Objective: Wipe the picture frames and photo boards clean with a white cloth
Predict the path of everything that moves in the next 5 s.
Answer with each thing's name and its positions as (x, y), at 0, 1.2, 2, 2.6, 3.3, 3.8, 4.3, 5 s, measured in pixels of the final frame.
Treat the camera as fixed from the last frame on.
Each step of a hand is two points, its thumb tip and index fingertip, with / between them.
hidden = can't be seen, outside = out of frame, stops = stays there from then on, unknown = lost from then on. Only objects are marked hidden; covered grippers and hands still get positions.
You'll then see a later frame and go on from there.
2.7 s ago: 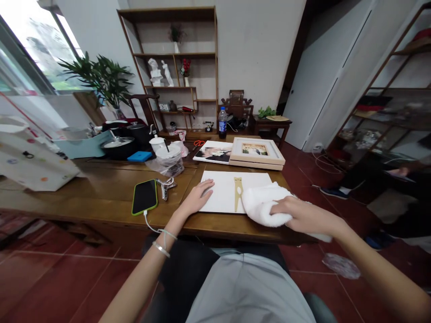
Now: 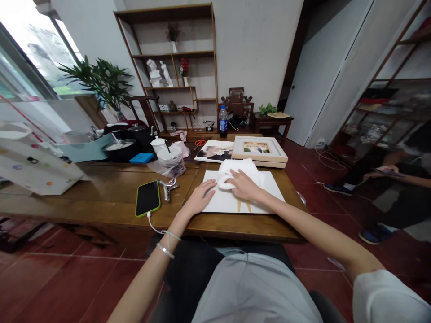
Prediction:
white cloth: (238, 174) (230, 199) (232, 175) (257, 176) (266, 161) (263, 175) (268, 188) (268, 194)
right hand: (236, 188)/(225, 184) (233, 213)/(220, 212) (235, 177)/(226, 178) (257, 173)/(249, 168) (275, 178)/(265, 179) (265, 191)/(253, 186) (270, 208)/(255, 200) (265, 211)/(258, 206)

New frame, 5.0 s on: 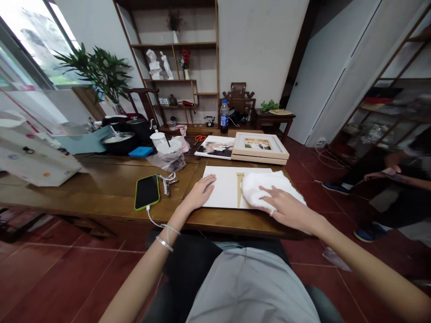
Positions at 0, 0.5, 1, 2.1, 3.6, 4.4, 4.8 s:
white cloth: (269, 191) (256, 173) (254, 187) (241, 202) (226, 168) (277, 177) (264, 171)
right hand: (265, 208)/(258, 202) (244, 175)/(242, 175) (251, 210)/(239, 205) (236, 231)/(226, 219) (227, 173)/(220, 176) (279, 176)/(270, 175) (269, 171)/(261, 173)

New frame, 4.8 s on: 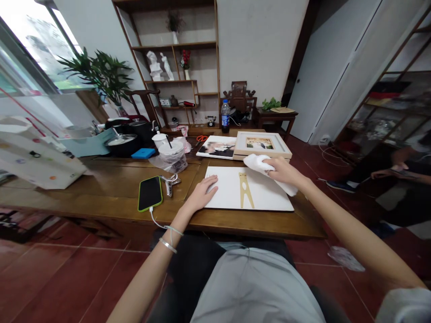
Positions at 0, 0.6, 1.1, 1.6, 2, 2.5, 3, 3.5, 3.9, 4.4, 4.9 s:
white cloth: (267, 170) (271, 186) (266, 175) (263, 185) (258, 180) (255, 177) (248, 187) (243, 172) (243, 200) (239, 170) (237, 205)
right hand: (272, 171)/(264, 172) (280, 207)/(265, 205) (264, 185)/(253, 182) (259, 205)/(250, 204) (257, 198)/(251, 195) (248, 192)/(237, 187) (259, 207)/(243, 205) (238, 185)/(229, 180) (246, 227)/(233, 220) (233, 182)/(227, 178) (233, 233)/(222, 223)

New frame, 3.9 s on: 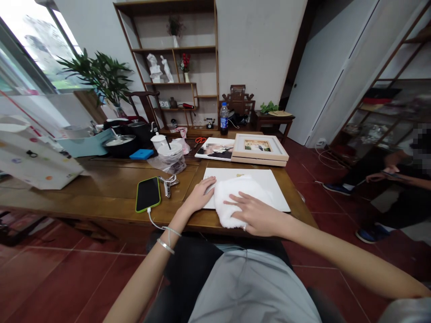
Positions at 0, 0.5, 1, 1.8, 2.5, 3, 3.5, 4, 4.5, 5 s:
white cloth: (240, 201) (237, 172) (235, 206) (224, 170) (275, 179) (258, 168) (270, 204) (257, 172) (257, 206) (249, 174)
right hand: (243, 227)/(231, 221) (231, 184)/(225, 180) (230, 233)/(220, 224) (221, 178)/(215, 177) (279, 182)/(272, 182) (266, 180)/(251, 178) (282, 225)/(266, 224) (250, 183)/(242, 179) (267, 232)/(249, 230) (238, 179)/(234, 177)

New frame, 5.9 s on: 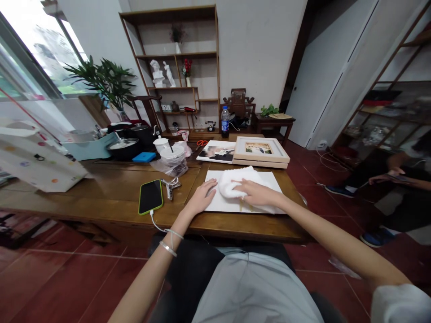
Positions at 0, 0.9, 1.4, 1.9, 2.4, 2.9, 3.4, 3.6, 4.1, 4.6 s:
white cloth: (241, 184) (239, 204) (238, 174) (232, 173) (227, 172) (268, 177) (263, 177) (259, 174) (275, 201) (264, 175)
right hand: (244, 197)/(229, 197) (238, 220)/(226, 220) (230, 184)/(223, 177) unknown

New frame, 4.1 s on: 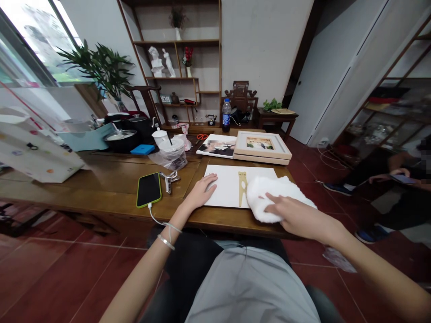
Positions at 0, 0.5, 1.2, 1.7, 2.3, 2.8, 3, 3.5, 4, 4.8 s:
white cloth: (275, 197) (265, 171) (261, 190) (256, 171) (252, 201) (248, 169) (245, 172) (244, 197) (239, 170) (242, 175)
right hand: (286, 215)/(269, 217) (256, 186)/(250, 181) (265, 213)/(251, 209) (245, 177)/(239, 174) (260, 227)/(245, 224) (239, 174)/(232, 170) (243, 186)/(233, 182) (244, 213)/(233, 212) (230, 182)/(224, 176) (238, 185)/(231, 181)

